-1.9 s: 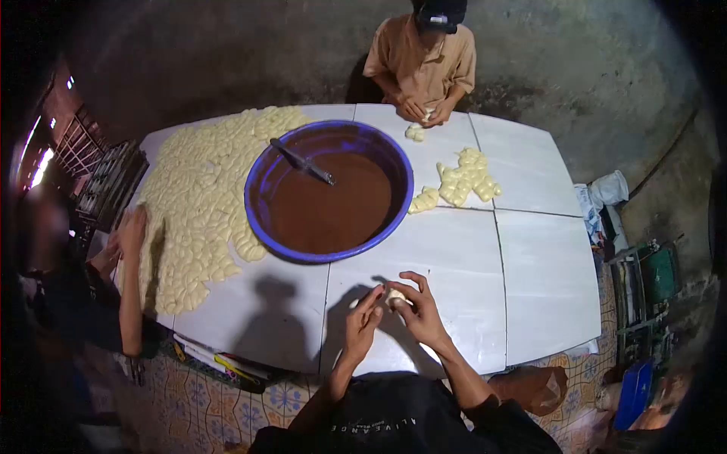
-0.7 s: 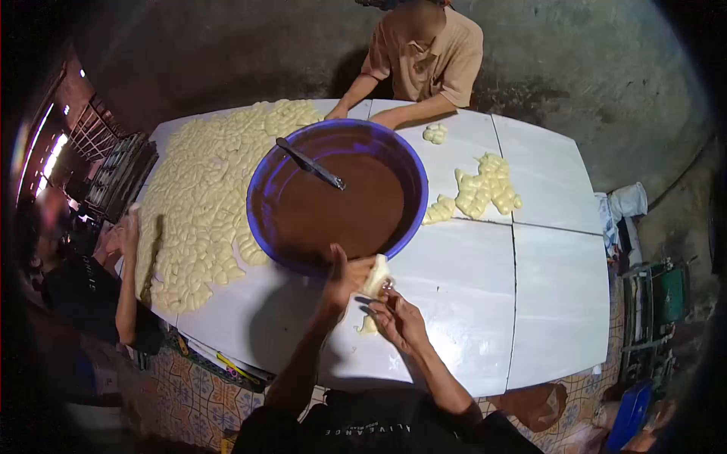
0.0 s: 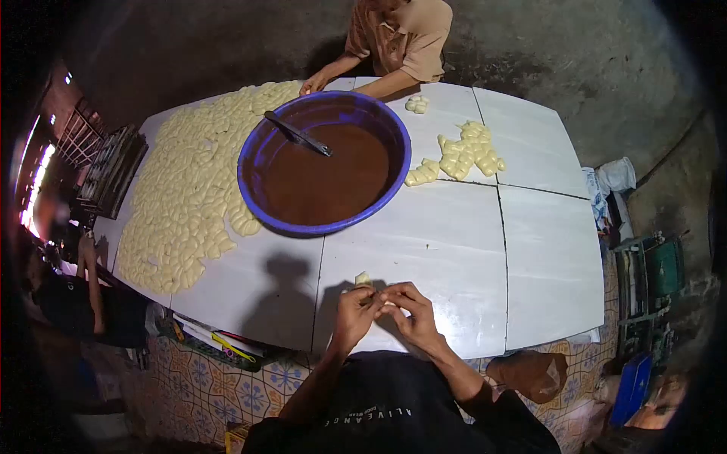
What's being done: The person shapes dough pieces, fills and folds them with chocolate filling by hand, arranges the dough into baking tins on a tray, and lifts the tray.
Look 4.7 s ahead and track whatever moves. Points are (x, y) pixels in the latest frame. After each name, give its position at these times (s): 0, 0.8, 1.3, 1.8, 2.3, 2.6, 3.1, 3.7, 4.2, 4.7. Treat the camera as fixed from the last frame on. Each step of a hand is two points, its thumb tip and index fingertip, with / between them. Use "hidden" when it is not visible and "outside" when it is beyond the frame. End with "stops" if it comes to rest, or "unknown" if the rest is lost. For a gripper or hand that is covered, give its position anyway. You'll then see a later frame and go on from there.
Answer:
pale dough piece: (384, 302) (370, 314) stops
pale dough piece: (362, 278) (358, 286) (367, 296) (391, 244) (350, 201) (362, 263) (377, 303) (362, 303) stops
pale dough piece: hidden hidden hidden hidden hidden hidden hidden hidden (241, 221) (260, 265)
left hand: (384, 297)/(383, 298) (321, 314)/(318, 303) (362, 301)/(362, 294) (327, 230)/(376, 226) (354, 198)/(349, 203) (334, 252)/(357, 251) (374, 299)/(372, 302) (296, 305)/(293, 297) (271, 222)/(247, 218) (269, 259)/(266, 263)
right hand: (388, 306)/(383, 294) (365, 296)/(364, 279) (366, 296)/(364, 279) (390, 289)/(378, 244) (381, 261)/(384, 238) (379, 272)/(371, 265) (375, 304)/(371, 291) (369, 303)/(360, 294) (419, 277)/(415, 273) (420, 276)/(416, 272)

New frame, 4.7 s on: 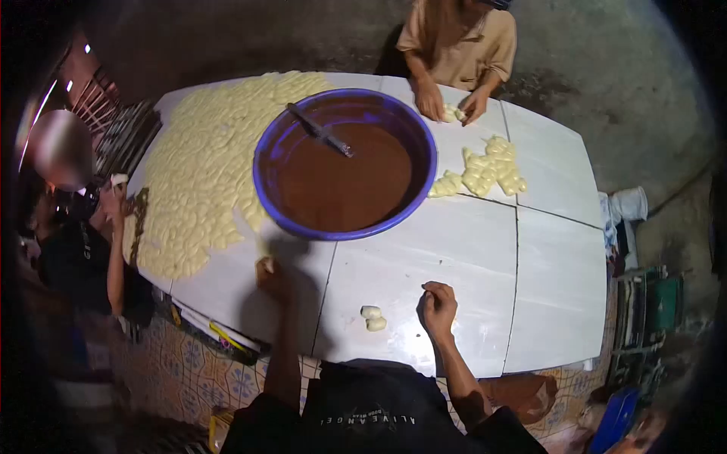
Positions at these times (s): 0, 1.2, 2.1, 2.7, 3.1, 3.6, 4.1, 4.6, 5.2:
pale dough piece: (268, 263) (326, 304) (413, 287) (389, 227) (390, 272) (396, 317) (372, 329) (369, 298) hidden
pale dough piece: hidden (441, 292) (445, 296) (445, 296) (445, 296) (445, 296) (445, 296) (445, 296) (411, 306)
left hand: (277, 258)/(274, 261) (315, 299)/(329, 291) (361, 287)/(406, 268) (378, 198)/(395, 214) (391, 280)/(393, 267) (390, 318)/(393, 315) (371, 333)/(349, 302) (356, 301)/(349, 280) (401, 323)/(401, 302)
right hand: (431, 293)/(427, 289) (440, 311)/(447, 292) (407, 316)/(408, 258) (425, 269)/(415, 251) (402, 296)/(404, 271) (399, 325)/(398, 316) (376, 324)/(365, 303) (386, 300)/(372, 285) (417, 316)/(418, 302)

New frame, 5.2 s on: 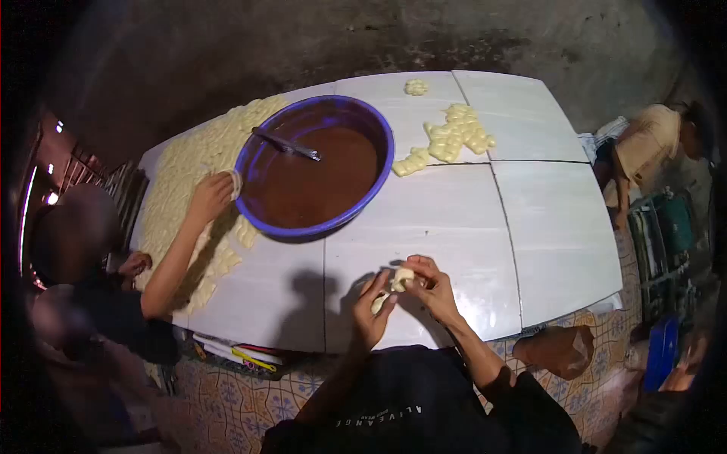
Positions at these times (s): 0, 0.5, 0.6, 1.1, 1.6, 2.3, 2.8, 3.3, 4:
pale dough piece: (402, 278) (388, 284) (399, 262) (343, 192) (362, 263) (384, 322) (385, 293) stops
left hand: (391, 295)/(386, 274) (360, 278)/(381, 270) (332, 261)/(386, 248) (352, 188)/(341, 193) (366, 270)/(364, 256) (366, 308)/(350, 282) (257, 284)/(254, 277) (239, 219)/(226, 232) (236, 221)/(232, 223)
right hand: (405, 284)/(404, 270) (373, 291)/(368, 258) (388, 287)/(375, 241) (393, 252)/(393, 230) (375, 284)/(370, 262) (384, 314)/(375, 297) (409, 285)/(401, 272) (262, 229)/(267, 224) (250, 211)/(248, 213)

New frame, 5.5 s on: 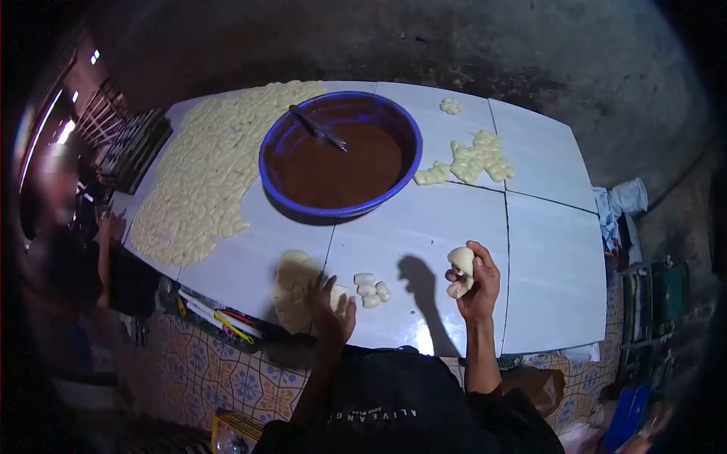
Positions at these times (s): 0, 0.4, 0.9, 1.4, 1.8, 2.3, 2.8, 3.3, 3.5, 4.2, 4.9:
pale dough piece: (461, 263) (463, 259) (418, 282) (397, 279) (410, 232) (384, 184) (391, 252) (393, 287) (392, 287) (382, 274) hidden
pale dough scrap: hidden (413, 291) (470, 263) (470, 263) (470, 263) (470, 263) (470, 263) (470, 263) (470, 263) (470, 263) (420, 269)
left hand: (356, 303)/(341, 279) (409, 298)/(411, 287) (405, 288)/(402, 262) (397, 286)/(395, 279) (342, 214)/(400, 219) (382, 168)/(383, 187) (388, 265)/(389, 248) (388, 272)/(386, 279) (387, 279)/(385, 271) (365, 289)/(346, 270) (419, 276)/(424, 259)
right hand: (468, 261)/(460, 244) (474, 264)/(482, 250) (412, 295)/(413, 278) (402, 273)/(397, 263) (410, 275)/(404, 228) (406, 243)/(407, 226) (399, 264)/(398, 252) (394, 281)/(392, 272) (398, 277)/(399, 260) (414, 281)/(410, 258) (428, 270)/(438, 254)

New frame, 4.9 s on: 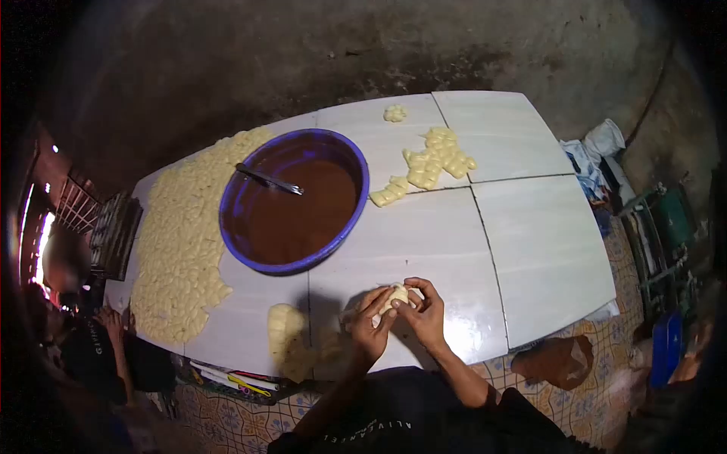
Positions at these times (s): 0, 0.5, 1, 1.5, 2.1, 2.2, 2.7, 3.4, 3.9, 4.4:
pale dough scrap: (395, 297) (391, 309) (330, 229) (368, 285) (380, 327) (381, 331) (329, 332) (335, 332) (339, 332) hidden
small dough lump: hidden hidden hidden hidden hidden hidden hidden (327, 344) (416, 271) (421, 273)
left hand: (391, 310)/(390, 292) (365, 305)/(381, 290) (326, 198)/(331, 220) (351, 271)/(362, 267) (376, 320)/(377, 321) (377, 326)/(373, 321) (328, 357)/(314, 345) (342, 359)/(336, 357) (335, 359)/(326, 358) (326, 368)/(315, 358)
right hand: (398, 301)/(405, 282) (375, 319)/(369, 281) (393, 286)/(405, 253) (384, 282)/(377, 280) (382, 322)/(378, 318) (381, 322)/(378, 318) (340, 333)/(308, 323) (320, 337)/(315, 331) (408, 265)/(404, 258) (323, 343)/(318, 337)

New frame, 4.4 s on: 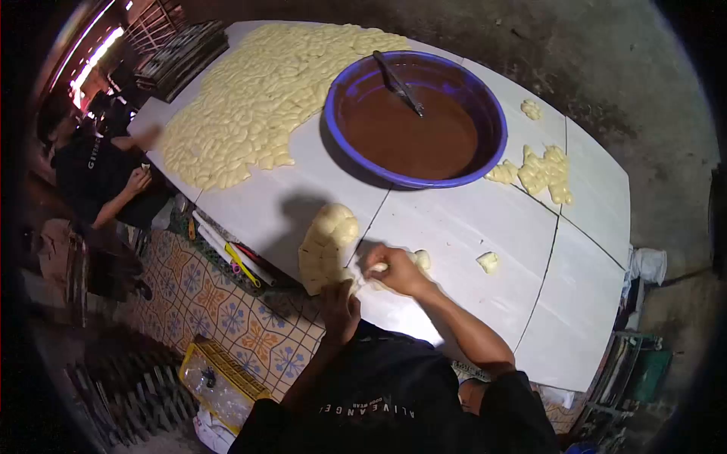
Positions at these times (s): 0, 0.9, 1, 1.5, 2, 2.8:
small dough lump: (378, 268) (487, 287) stops
small dough lump: hidden (452, 296) (487, 285) (527, 284) stops
pale dough piece: (351, 284) (438, 302) (429, 296) (457, 266) (463, 278) (454, 172)
left hand: (351, 296)/(348, 281) (447, 317)/(446, 278) (440, 300)/(439, 289) (444, 267)/(450, 256) (452, 266)/(459, 261) (455, 144)/(458, 168)
right hand: (374, 273)/(373, 264) (461, 284)/(452, 281) (500, 279)/(493, 273) (465, 279)/(474, 259) (465, 272)/(464, 243) (470, 241)/(470, 222)

